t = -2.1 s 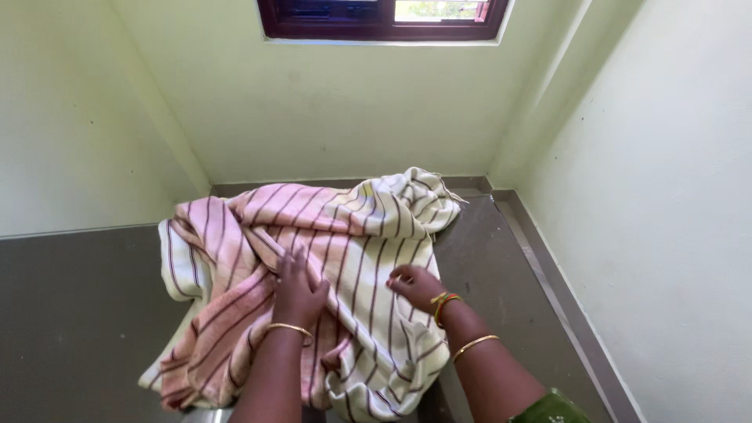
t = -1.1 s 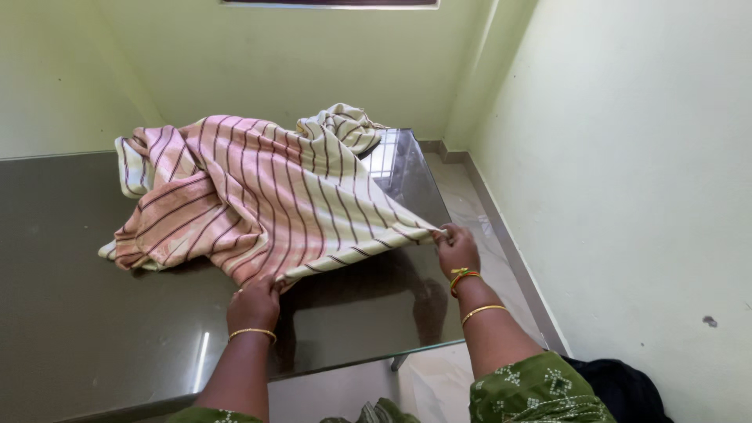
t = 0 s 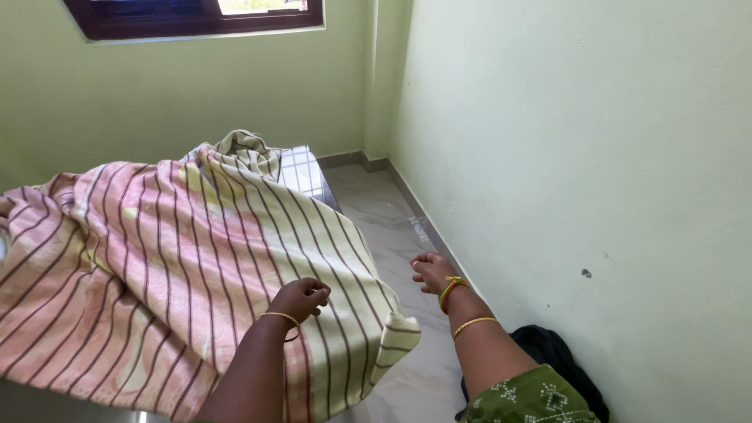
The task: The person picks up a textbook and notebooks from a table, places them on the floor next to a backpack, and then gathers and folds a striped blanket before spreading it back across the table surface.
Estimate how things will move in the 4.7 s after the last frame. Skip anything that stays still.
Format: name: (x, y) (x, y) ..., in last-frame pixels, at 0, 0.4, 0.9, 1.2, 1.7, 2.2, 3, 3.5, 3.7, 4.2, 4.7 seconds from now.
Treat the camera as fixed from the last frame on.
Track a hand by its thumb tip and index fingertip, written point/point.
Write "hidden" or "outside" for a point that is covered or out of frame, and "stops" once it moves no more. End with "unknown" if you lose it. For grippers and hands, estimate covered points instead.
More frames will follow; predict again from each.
pink and cream striped blanket: (176, 276) (176, 276) (145, 234) (142, 223) (140, 223) (139, 206) (151, 210) (152, 233) (165, 241) (171, 268) (172, 277)
left hand: (328, 290)/(327, 291) (282, 251)/(276, 244) (271, 245)/(254, 226) (247, 209)/(245, 213) (212, 203)/(216, 202) (225, 190)/(226, 190) (267, 228)/(249, 206) (285, 249)/(271, 227) (297, 265)/(282, 242) (317, 298)/(295, 277) (348, 317)/(334, 290)
right hand: (415, 264)/(413, 263) (355, 237)/(355, 237) (302, 252)/(312, 228) (309, 198)/(308, 202) (255, 204)/(275, 200) (297, 106)/(305, 85) (280, 218)/(294, 198) (297, 244)/(308, 225) (302, 276)/(308, 249) (333, 304)/(339, 268) (381, 319)/(394, 286)

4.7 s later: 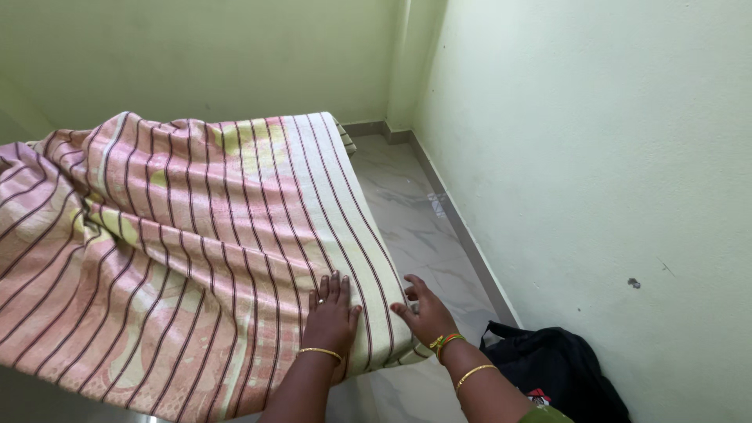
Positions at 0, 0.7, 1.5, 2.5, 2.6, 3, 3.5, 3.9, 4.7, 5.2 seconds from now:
pink and cream striped blanket: (176, 253) (187, 263) (158, 260) (148, 235) (107, 243) (118, 239) (76, 242) (158, 237) (118, 241) (14, 242)
left hand: (357, 305)/(344, 275) (335, 314)/(322, 282) (232, 318)/(229, 303) (35, 314)/(49, 312) (7, 306)/(30, 302) outside/(21, 295) outside (50, 259)/(68, 267) outside outside
right hand: (391, 311)/(408, 277) (435, 323)/(429, 325) (332, 290)/(333, 283) (56, 353)/(67, 315) (5, 346)/(12, 296) outside outside (51, 240)/(48, 242) outside/(23, 191) outside

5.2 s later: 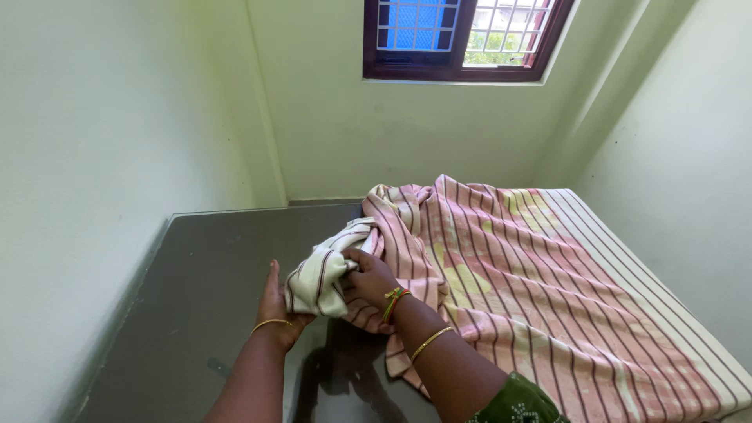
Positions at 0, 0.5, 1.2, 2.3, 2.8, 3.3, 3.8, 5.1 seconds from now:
pink and cream striped blanket: (493, 294) (497, 299) (445, 310) (480, 296) (529, 322) (543, 324) (534, 308) (563, 340)
left hand: (272, 261)/(310, 269) (319, 289)/(326, 290) (225, 292)/(233, 292) (316, 212)/(324, 209) (406, 302)/(408, 308) (405, 270)/(397, 276) (439, 243)/(449, 232) (397, 378)/(401, 327)
right hand: (343, 276)/(336, 259) (326, 341)/(303, 333) (264, 313)/(263, 315) (378, 208)/(372, 219) (461, 306)/(458, 303) (459, 318)/(462, 319) (475, 231)/(482, 228) (492, 327)/(528, 329)

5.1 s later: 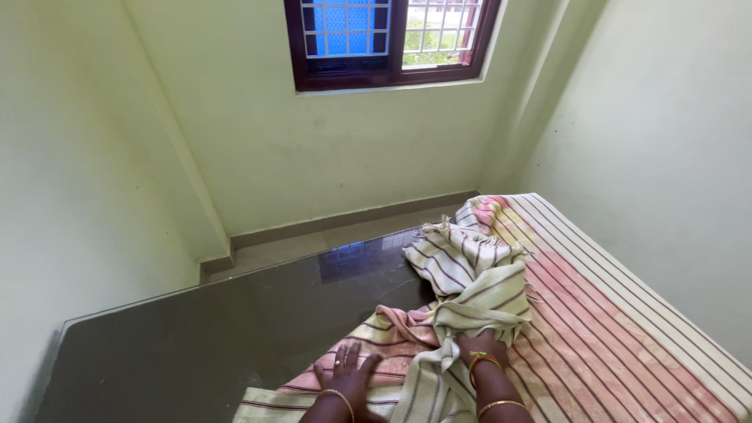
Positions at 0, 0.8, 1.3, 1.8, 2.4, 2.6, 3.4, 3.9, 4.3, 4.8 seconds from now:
pink and cream striped blanket: (529, 335) (427, 293) (420, 297) (390, 300) (385, 297) (389, 303) (367, 316) (414, 343) (437, 378) (431, 392)
left hand: (383, 419)/(375, 360) (209, 355)/(211, 373) (232, 362)/(223, 353) (136, 353)/(156, 353) (190, 313)/(149, 307) (200, 317)/(156, 316) (127, 347)/(88, 358) outside outside outside
right hand: (460, 330)/(492, 322) (259, 296)/(257, 295) (262, 338)/(276, 314) (215, 328)/(207, 321) (237, 354)/(245, 313) (242, 339)/(256, 335) (208, 350)/(211, 333) outside outside outside

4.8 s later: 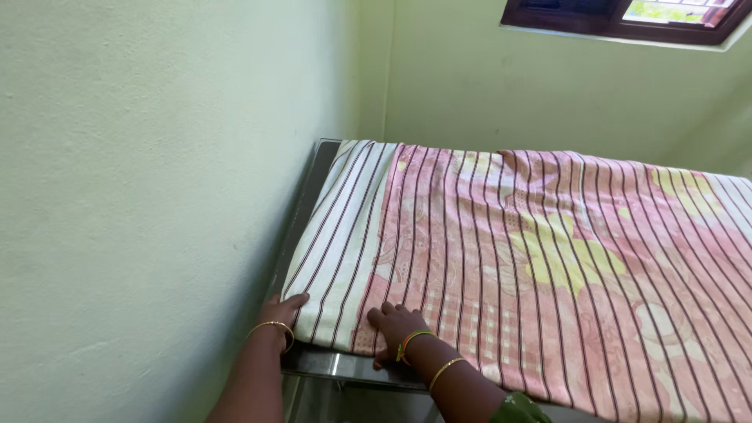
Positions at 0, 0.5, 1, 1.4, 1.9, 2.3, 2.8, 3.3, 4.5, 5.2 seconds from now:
pink and cream striped blanket: (535, 264) (523, 278) (523, 301) (537, 219) stops
left hand: (307, 294)/(297, 293) (258, 344)/(247, 332) (262, 398)/(215, 359) (317, 387)/(300, 361) outside outside outside outside outside outside
right hand: (380, 368)/(376, 322) (353, 393)/(348, 378) outside outside outside outside outside outside outside outside

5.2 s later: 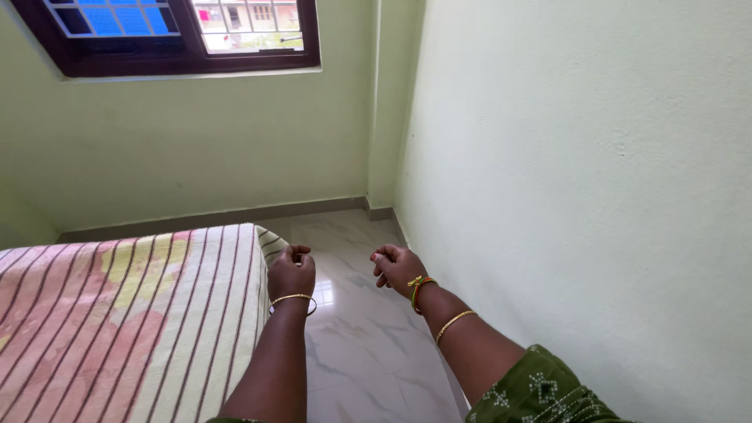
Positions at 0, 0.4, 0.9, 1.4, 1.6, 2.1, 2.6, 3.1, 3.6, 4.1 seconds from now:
left hand: (305, 255)/(306, 251) (301, 218)/(299, 215) (288, 173)/(289, 172) (243, 145)/(243, 144) (218, 125)/(218, 125) (200, 112)/(198, 112) (147, 115)/(145, 115) (24, 129)/(20, 130) outside outside
right hand: (377, 257)/(373, 262) (363, 206)/(359, 212) (344, 166)/(341, 172) (298, 137)/(296, 144) (270, 116)/(268, 123) (239, 96)/(238, 102) (187, 94)/(187, 101) (65, 101)/(66, 109) outside outside

